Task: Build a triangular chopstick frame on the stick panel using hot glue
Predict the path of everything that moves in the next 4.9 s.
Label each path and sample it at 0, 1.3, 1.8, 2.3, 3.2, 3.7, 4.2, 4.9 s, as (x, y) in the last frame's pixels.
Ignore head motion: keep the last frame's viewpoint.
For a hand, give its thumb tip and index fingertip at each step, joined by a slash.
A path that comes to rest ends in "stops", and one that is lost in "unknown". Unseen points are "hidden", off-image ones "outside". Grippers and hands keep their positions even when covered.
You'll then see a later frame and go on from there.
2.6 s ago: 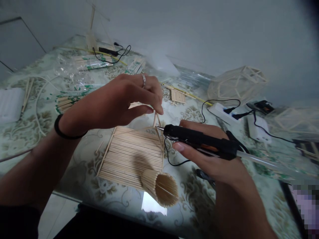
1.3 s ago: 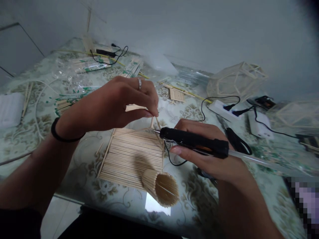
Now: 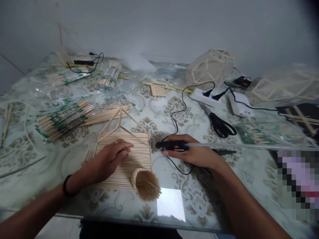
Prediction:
black hot glue gun: (172, 145) (170, 149) (169, 149) (170, 149) (173, 145) (179, 132) (177, 129) (173, 129)
left hand: (127, 150)/(133, 150) (148, 145)/(146, 147) (146, 144)/(145, 146) (147, 145)/(146, 146) (146, 145)/(145, 148) (146, 148)/(143, 148) (90, 134)/(97, 138) (112, 140)/(114, 134)
right hand: (162, 152)/(167, 151) (157, 153)/(168, 154) (157, 153)/(164, 153) (158, 153)/(168, 153) (163, 151)/(171, 151) (174, 137)/(173, 143) (174, 131)/(176, 143) (177, 124)/(184, 135)

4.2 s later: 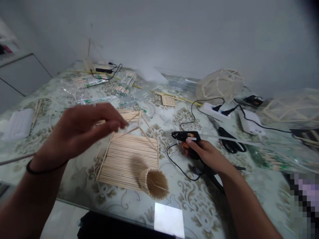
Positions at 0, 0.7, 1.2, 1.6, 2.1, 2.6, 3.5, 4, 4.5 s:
left hand: (121, 129)/(127, 132) (129, 139)/(130, 133) (133, 137)/(132, 136) (132, 134)/(130, 137) (132, 134)/(130, 137) (132, 135)/(131, 137) (132, 134)/(131, 137) (133, 135)/(132, 137) (112, 128)/(113, 130)
right hand: (184, 139)/(184, 151) (187, 133)/(192, 145) (143, 134)/(136, 121) (141, 131)/(130, 121) (141, 131)/(130, 123) (141, 130)/(130, 123) (142, 130)/(132, 123) (141, 130)/(133, 123) (163, 143)/(161, 143)

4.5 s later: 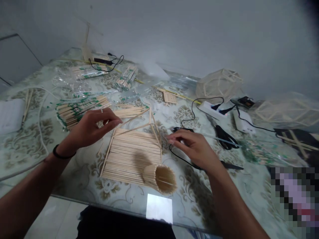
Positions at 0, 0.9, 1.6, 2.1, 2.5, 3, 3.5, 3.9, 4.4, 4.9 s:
left hand: (119, 123)/(119, 126) (114, 139)/(112, 139) (115, 136)/(112, 137) (117, 137)/(112, 139) (121, 137)/(119, 130) (118, 137)/(120, 126) (119, 137)/(120, 127) (120, 135)/(116, 130) (120, 134)/(119, 136) (120, 134)/(119, 136)
right hand: (169, 139)/(167, 140) (163, 146)/(162, 149) (161, 146)/(161, 148) (161, 146)/(162, 149) (160, 145)/(162, 129) (158, 145)/(157, 132) (162, 144)/(160, 133) (161, 142)/(159, 143) stops

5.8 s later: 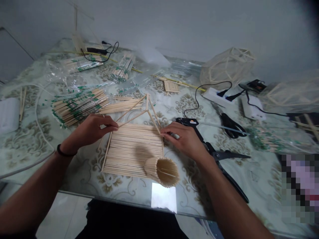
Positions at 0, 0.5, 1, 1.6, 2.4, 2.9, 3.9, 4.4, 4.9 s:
black hot glue gun: (188, 123) (188, 123) (188, 123) (188, 123) (187, 124) (189, 122) (189, 135) (185, 135) (186, 136)
left hand: (118, 129)/(118, 129) (119, 128)/(118, 129) (132, 122)/(132, 98) (150, 112)/(151, 103) (150, 114)/(150, 105) (151, 114)/(151, 103) (148, 110)/(151, 95) stops
right hand: (161, 134)/(159, 136) (161, 134)/(159, 136) (162, 133)/(159, 135) (175, 128)/(173, 130) (187, 126)/(196, 130) (187, 130)/(189, 131) (176, 141)/(172, 140) (174, 141)/(174, 143) (173, 141)/(171, 141)

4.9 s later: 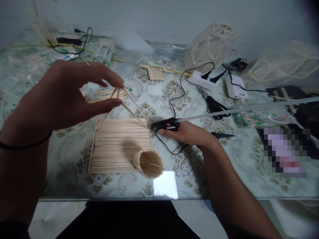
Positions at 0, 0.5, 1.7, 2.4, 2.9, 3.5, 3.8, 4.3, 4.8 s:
black hot glue gun: (166, 125) (167, 124) (168, 113) stops
left hand: (121, 103)/(120, 88) (120, 104)/(121, 89) (119, 102)/(121, 91) (120, 102)/(124, 91) (124, 106)/(124, 94) (124, 107)/(122, 96) (123, 105)/(125, 91) stops
right hand: (159, 131)/(158, 131) (158, 131)/(158, 131) (178, 110)/(183, 115) (142, 124)/(141, 126) (143, 124)/(142, 126) (143, 125)/(143, 128) (144, 125)/(143, 127) (157, 111)/(153, 114) (158, 111)/(155, 113)

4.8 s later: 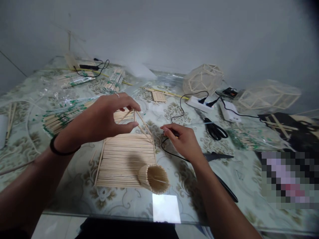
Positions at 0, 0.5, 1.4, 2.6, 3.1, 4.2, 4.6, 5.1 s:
left hand: (135, 123)/(138, 113) (136, 123)/(141, 113) (139, 123)/(136, 128) (133, 123)/(138, 111) (123, 135)/(115, 142) (143, 135)/(142, 137) (135, 143)/(135, 145) (100, 167)/(93, 175)
right hand: (164, 129)/(160, 131) (164, 129)/(160, 131) (163, 130)/(160, 132) (158, 132)/(155, 134) (143, 144)/(140, 145) (186, 166)/(180, 167) (187, 164)/(180, 163) (192, 162)/(185, 161)

